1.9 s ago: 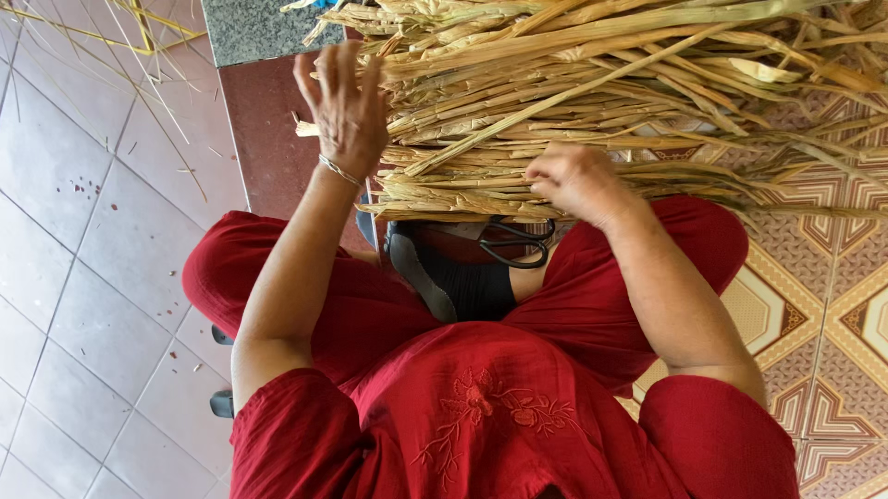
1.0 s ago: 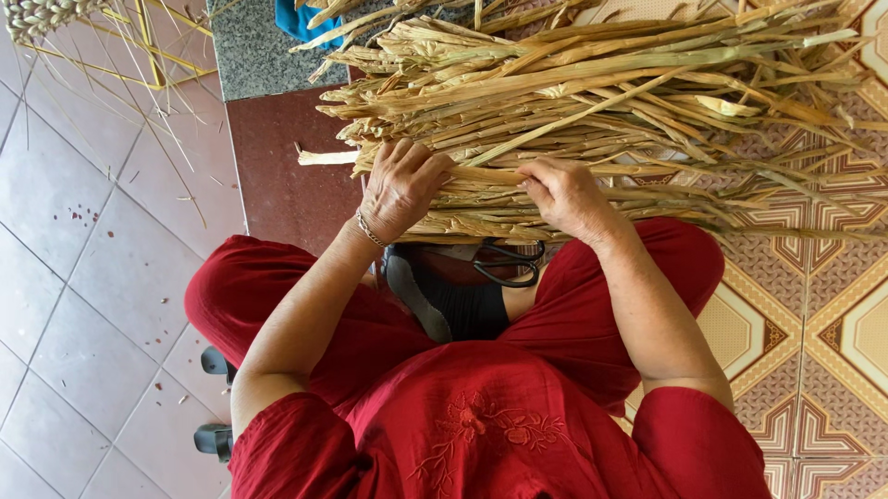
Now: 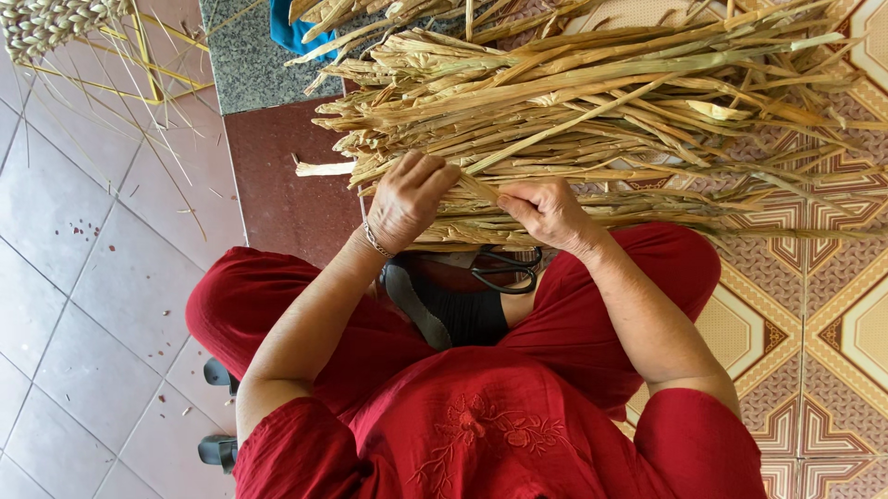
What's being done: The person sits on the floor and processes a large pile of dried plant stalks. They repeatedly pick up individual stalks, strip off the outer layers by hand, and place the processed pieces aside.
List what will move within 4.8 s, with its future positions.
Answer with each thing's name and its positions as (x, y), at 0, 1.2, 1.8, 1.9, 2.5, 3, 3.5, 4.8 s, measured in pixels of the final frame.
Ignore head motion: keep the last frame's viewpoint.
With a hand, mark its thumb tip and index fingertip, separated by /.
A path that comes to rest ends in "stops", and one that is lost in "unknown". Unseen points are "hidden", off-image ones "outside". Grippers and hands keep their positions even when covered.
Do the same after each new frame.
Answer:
long tan dried stalk: (541, 208) (550, 210) (564, 175) (564, 173) (551, 199) (545, 207) (541, 201) (540, 214)
left hand: (455, 174)/(456, 166) (502, 210)/(502, 193) (468, 203)/(467, 187) (463, 198)/(467, 179) (463, 186)/(465, 168) (460, 189)/(465, 181) (472, 191)/(476, 194) (485, 217)/(492, 198)
right hand: (500, 201)/(497, 198) (518, 196)/(508, 190) (548, 162)/(540, 166) (555, 167)/(552, 166) (505, 200)/(501, 182) (500, 203)/(502, 195) (506, 196)/(507, 184) (506, 208)/(501, 199)

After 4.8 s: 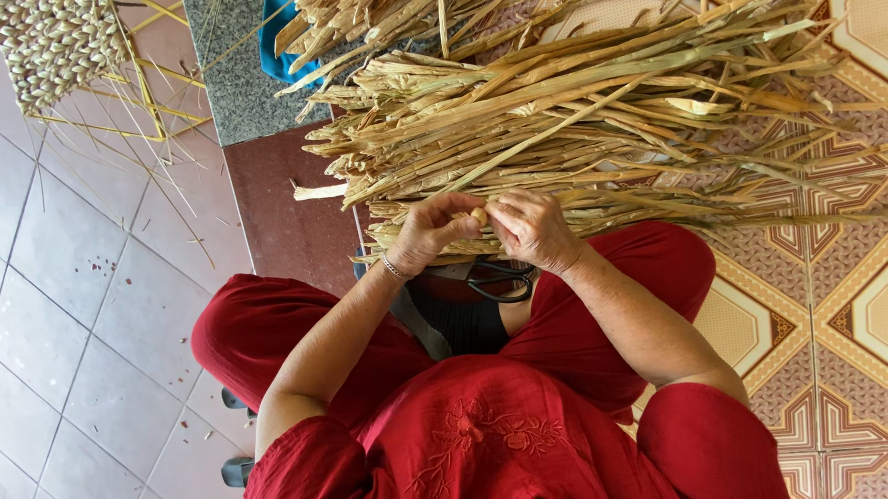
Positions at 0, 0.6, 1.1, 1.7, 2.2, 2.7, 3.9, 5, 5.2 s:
long tan dried stalk: (527, 216) (525, 211) (544, 180) (550, 176) (610, 154) (525, 187) (507, 196) (518, 199) (519, 199)
left hand: (473, 223)/(480, 204) (482, 212)/(476, 212) (412, 181)/(415, 179) (449, 189)/(449, 171) (486, 212)/(487, 175) (477, 181)/(474, 173) (489, 210)/(494, 220) (515, 210)/(516, 184) (517, 206)/(518, 188)
right hand: (493, 213)/(487, 205) (492, 214)/(490, 208) (508, 194)/(510, 174) (500, 201)/(489, 208) (552, 160)/(539, 160) (555, 164)/(549, 176) (528, 181)/(524, 182) (529, 194)/(525, 183) (533, 193)/(527, 186)

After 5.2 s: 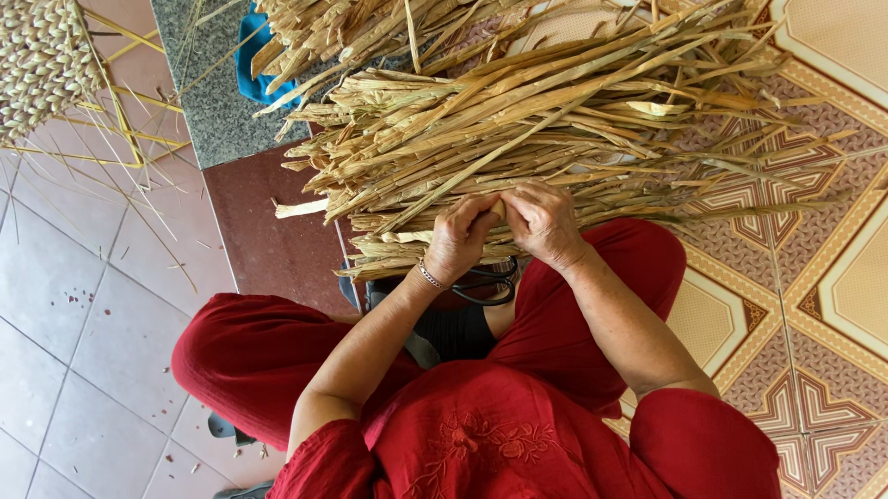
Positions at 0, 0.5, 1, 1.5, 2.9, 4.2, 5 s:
long tan dried stalk: (497, 207) (494, 186) (502, 156) (601, 124) (610, 197) hidden hidden
left hand: (495, 213)/(495, 196) (479, 190)/(483, 183) (499, 210)/(508, 179) (525, 204)/(529, 210) (521, 277)/(522, 300) (392, 188)/(410, 154) (393, 184)/(391, 158)
right hand: (510, 200)/(504, 193) (504, 187)/(509, 174) (527, 161)/(533, 130) (597, 126)/(586, 132) (695, 120)/(690, 133) (533, 126)/(527, 138) (493, 195)/(496, 205)

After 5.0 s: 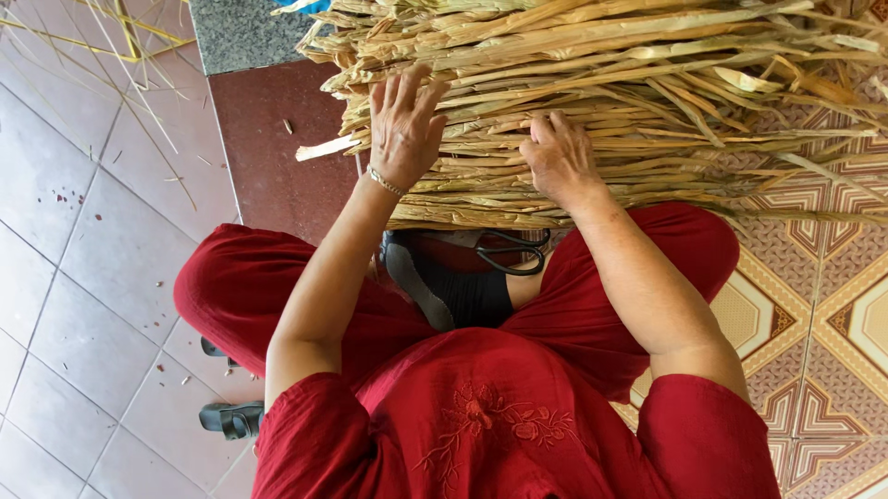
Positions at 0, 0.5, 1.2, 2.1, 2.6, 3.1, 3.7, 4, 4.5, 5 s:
long golden dried stalk: hidden (564, 158) (553, 173) (553, 181) (557, 185) (561, 183) (607, 147) (613, 158) (593, 170) (574, 166)
left hand: (437, 120)/(441, 89) (450, 167)/(450, 141) (455, 173)/(456, 170) (484, 187)/(488, 195) (504, 191)/(509, 165) (506, 175)/(502, 172) (427, 146)/(444, 117) (453, 152)/(454, 117) (474, 148)/(487, 141) (484, 151)/(486, 163)
right hand: (539, 151)/(541, 162) (541, 155)/(535, 146) (520, 169)/(514, 170) (519, 167)/(515, 168) (524, 171)/(520, 166) (518, 177)/(517, 178) (568, 154)/(568, 129) (561, 157)/(560, 144) (545, 162)/(549, 162) (535, 159)/(529, 140)

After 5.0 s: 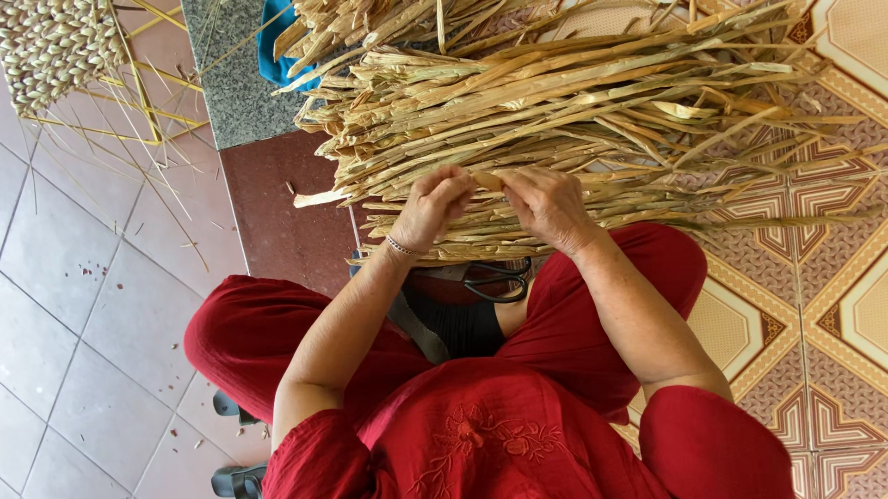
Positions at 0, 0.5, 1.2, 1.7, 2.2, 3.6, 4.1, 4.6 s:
long golden dried stalk: (541, 190) (540, 187) (539, 195) (539, 193) (567, 174) (551, 183) (548, 194) (544, 192)
left hand: (460, 185)/(464, 195) (473, 191)/(473, 186) (505, 202)/(504, 176) (502, 185)/(496, 182) (435, 170)/(422, 133) (482, 192)/(475, 192) (513, 205)/(511, 177) (513, 197)/(514, 178)
right hand: (505, 188)/(498, 172) (512, 182)/(508, 179) (513, 186)/(511, 183) (509, 189)/(507, 188) (527, 178)/(526, 161) (527, 179)/(520, 175) (515, 180)/(512, 173) (526, 178)/(522, 176)

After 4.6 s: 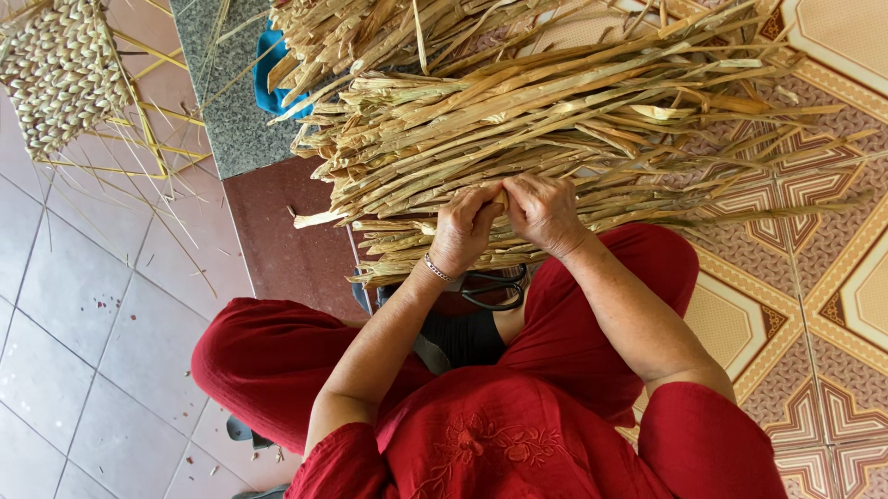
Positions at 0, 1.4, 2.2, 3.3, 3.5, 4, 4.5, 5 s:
long golden dried stalk: (527, 198) (592, 92) (656, 97) (613, 167) (543, 141) hidden hidden hidden
small bunch of dried stalks: hidden hidden hidden hidden (548, 258) (532, 251) (519, 205) (515, 211)
left hand: (498, 205)/(497, 187) (568, 139)/(564, 162) (576, 194)/(571, 221) (427, 262)/(447, 242) (380, 197)/(379, 207) (404, 245)/(409, 234) (431, 272)/(429, 257) (410, 255)/(407, 249)
right hand: (509, 186)/(505, 184) (609, 67)/(589, 84) outside (824, 64)/(784, 74) (671, 112)/(655, 135) (498, 271)/(486, 258) (499, 206)/(496, 198) (476, 253)/(465, 236)

